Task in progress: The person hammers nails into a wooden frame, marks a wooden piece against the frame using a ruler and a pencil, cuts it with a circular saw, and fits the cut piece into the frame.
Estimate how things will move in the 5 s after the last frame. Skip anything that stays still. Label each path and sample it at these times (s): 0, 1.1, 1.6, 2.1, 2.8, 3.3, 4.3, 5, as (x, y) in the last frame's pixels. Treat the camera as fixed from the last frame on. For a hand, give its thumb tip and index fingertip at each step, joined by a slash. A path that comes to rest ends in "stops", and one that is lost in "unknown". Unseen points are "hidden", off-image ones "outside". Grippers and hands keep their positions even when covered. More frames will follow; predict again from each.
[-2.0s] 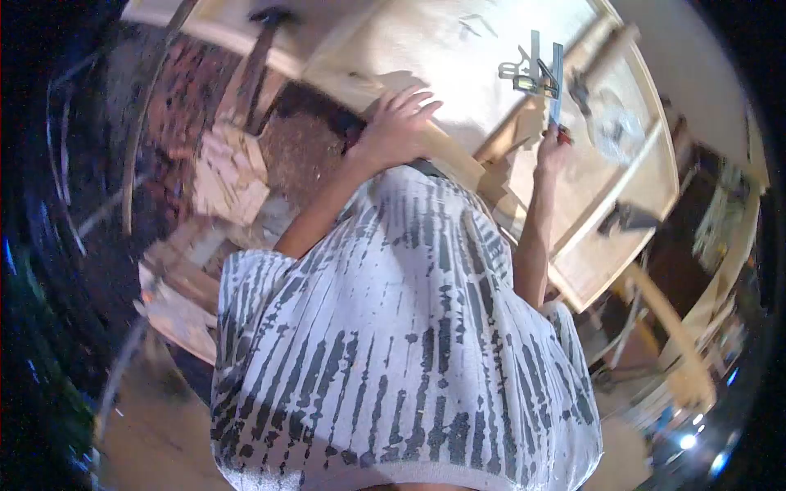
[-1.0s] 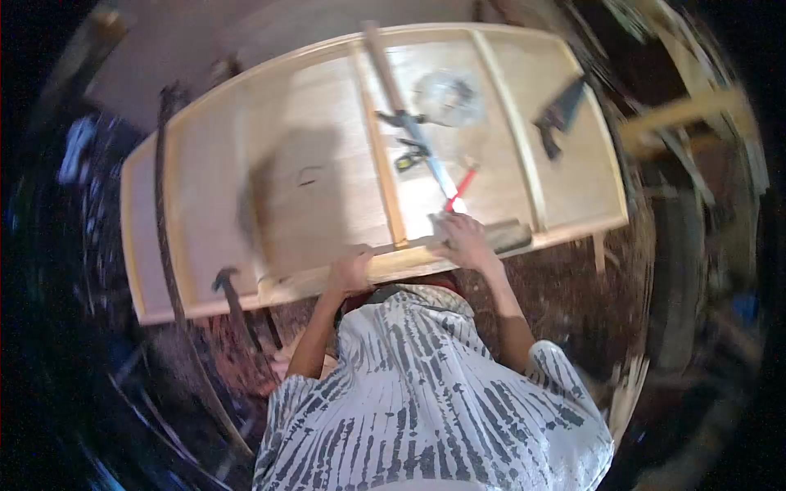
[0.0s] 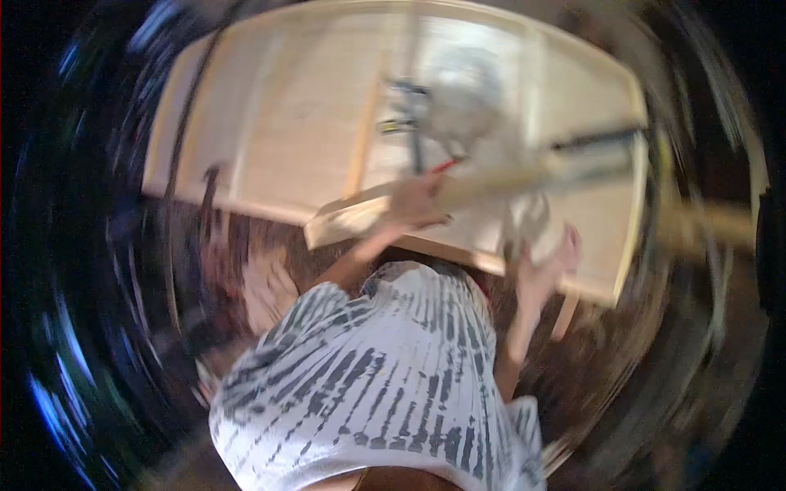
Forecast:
long wooden plank: (467, 190) (316, 225) (289, 255) (257, 288) (261, 341) (248, 358) (251, 359) (267, 332)
teal circular saw: hidden (281, 438) (281, 438) (281, 438) (281, 438) (269, 427) (280, 420) (264, 402)
left hand: (448, 221)/(448, 186) (321, 241)/(298, 220) (330, 341)/(325, 349) (296, 369)/(292, 378) (299, 433)/(298, 443) (301, 419)/(299, 423) (320, 450)/(317, 449) (257, 393)/(254, 394)
right hand: (526, 239)/(566, 225) (365, 172)/(339, 158) (303, 240)/(285, 224) (260, 282)/(246, 267) (258, 338)/(242, 329) (250, 370)/(235, 363) (322, 425)/(320, 423) (278, 398)/(272, 391)

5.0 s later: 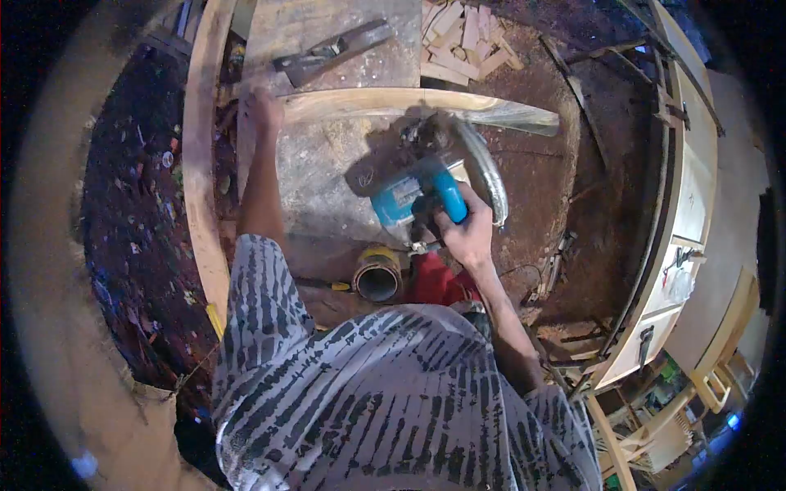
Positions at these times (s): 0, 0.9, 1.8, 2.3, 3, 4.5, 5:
long wooden plank: (411, 102) (393, 106) stops
teal circular saw: (436, 190) (398, 151) stops
left hand: (268, 93)/(261, 88) (277, 90)/(273, 85) (286, 98)/(282, 104) (283, 84)/(282, 84) (289, 99)/(284, 101) (283, 92)/(279, 93) (283, 98)/(280, 100)
right hand: (445, 213)/(445, 194) (397, 180)/(403, 168) (389, 172)/(397, 163) (392, 170)/(397, 160) (410, 151)/(399, 160) stops

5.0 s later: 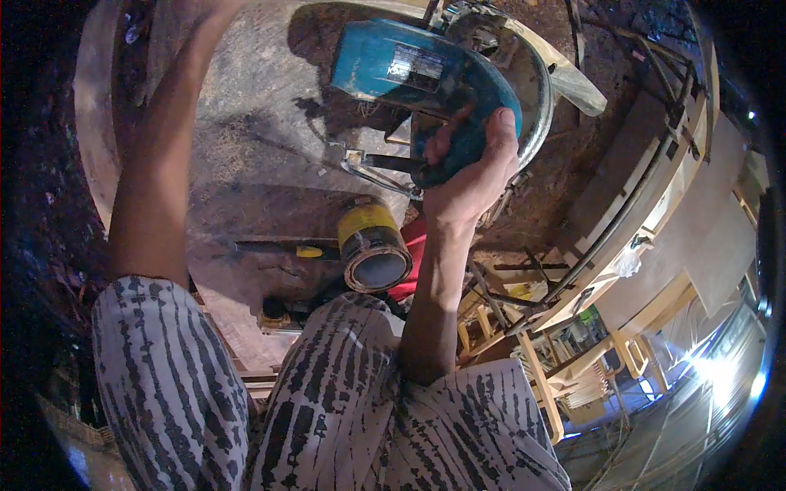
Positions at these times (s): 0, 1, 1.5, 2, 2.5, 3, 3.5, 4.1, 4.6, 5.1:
teal circular saw: (452, 86) (454, 77) (455, 68) (456, 62) (453, 75) (447, 73) (450, 66) (450, 61) (453, 57) (456, 54)
right hand: (506, 112)/(465, 103) (506, 103)/(464, 98) (515, 94)/(466, 92) (508, 85)/(466, 80) (506, 104)/(462, 105) (513, 103)/(464, 101) (511, 95)/(462, 94) (517, 89)/(466, 89) (521, 84)/(471, 91) (522, 80)/(471, 80)

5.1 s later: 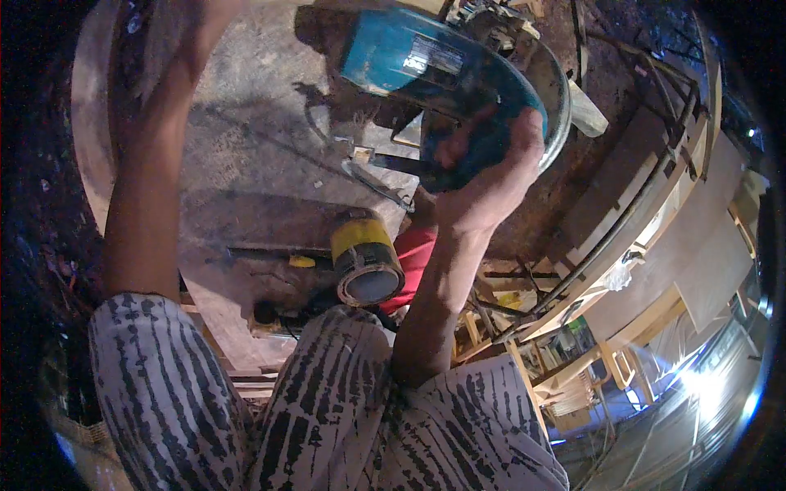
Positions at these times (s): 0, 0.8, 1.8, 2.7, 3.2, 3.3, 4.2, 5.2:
long wooden plank: (430, 5) (428, 0) outside (423, 6) (425, 4) (423, 5) (425, 2) (486, 38)
teal circular saw: (469, 80) (467, 71) (469, 59) (469, 86) (474, 81) (472, 84) (469, 83) (498, 101)
left hand: outside outside outside outside (300, 10)/outside outside (310, 20)/outside (298, 9)/outside
right hand: (535, 114)/(482, 108) (537, 106)/(482, 101) (540, 93)/(488, 89) (521, 107)/(473, 103) (537, 111)/(488, 106) (534, 114)/(484, 112) (527, 117)/(482, 104) (505, 103)/(477, 109)

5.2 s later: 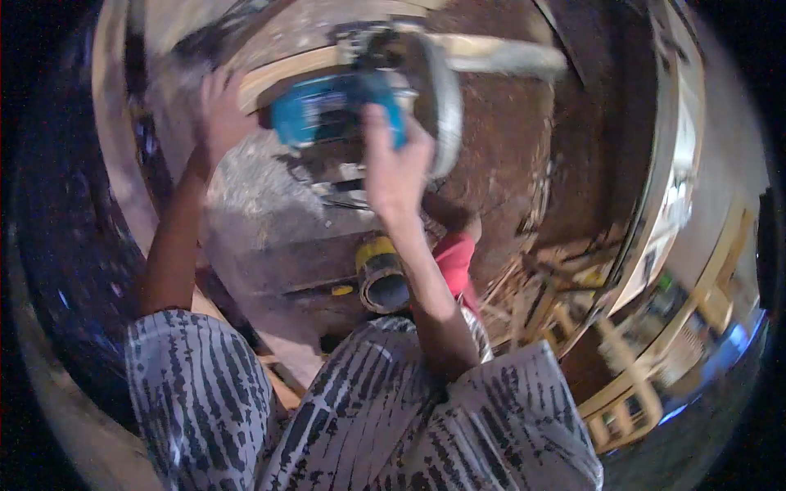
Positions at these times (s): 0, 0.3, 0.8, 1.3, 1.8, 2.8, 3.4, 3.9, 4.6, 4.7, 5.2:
long wooden plank: (393, 52) (414, 29) (401, 59) (355, 74) (346, 70) (336, 70) (335, 57) (305, 95) (318, 89) (315, 93) (303, 115)
teal circular saw: (372, 108) (430, 127) (426, 116) (385, 113) (380, 109) (374, 96) (370, 85) (414, 55) (599, 200) (597, 206) (536, 195)
left hand: (251, 109)/(240, 69) (242, 106)/(240, 70) (278, 115)/(265, 69) (281, 128)/(270, 82) (285, 123)/(275, 79) (285, 131)/(274, 81) (288, 129)/(270, 83) (284, 120)/(271, 81) (321, 110)/(310, 66) (315, 113)/(307, 70) (291, 149)/(272, 106)
right hand: (368, 109)/(369, 122) (387, 112)/(382, 129) (414, 131)/(410, 139) (430, 121)/(407, 136) (433, 113)/(406, 127) (425, 94)/(396, 114) (423, 78)/(396, 101) (442, 51)/(443, 64) (613, 211)/(609, 219) (613, 214)/(608, 221) (542, 214)/(539, 203)

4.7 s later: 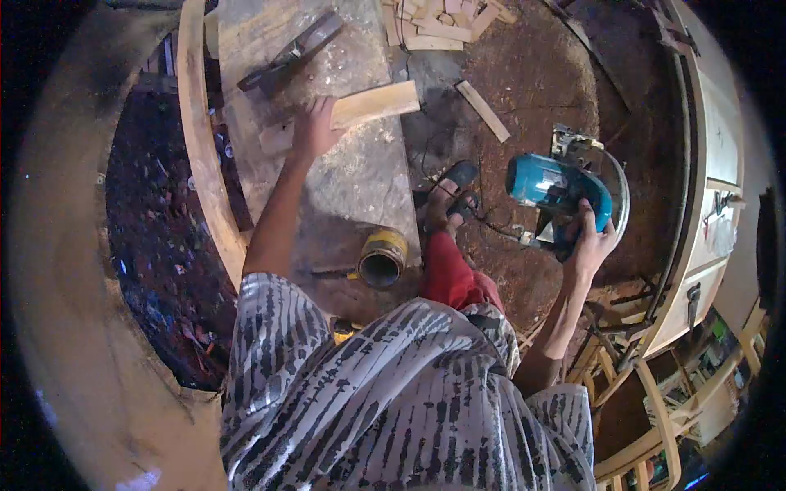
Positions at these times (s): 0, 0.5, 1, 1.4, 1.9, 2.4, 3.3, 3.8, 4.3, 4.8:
long wooden plank: (343, 113) (338, 130) (350, 123) (335, 131) (332, 133) (332, 133) (334, 138) (333, 141) (331, 143) (323, 147)
teal circular saw: (569, 193) (489, 176) (387, 152) (376, 156) (365, 157) (363, 155) (365, 157) (360, 159) (358, 157) (354, 144)
left hand: (344, 128)/(336, 98) (329, 153)/(316, 122) (325, 148)/(318, 120) (318, 157)/(312, 123) (314, 160)/(314, 125) (326, 161)/(315, 124) (323, 166)/(315, 129) (327, 170)/(317, 132) stops
right hand: (585, 199)/(583, 208) (493, 190)/(497, 186) (398, 160)/(401, 163) (398, 153)/(393, 157) (390, 154)/(380, 167) (384, 151)/(381, 162) (386, 156)/(383, 167) (379, 153)/(377, 164) (378, 150)/(375, 163) (373, 132)/(368, 140)

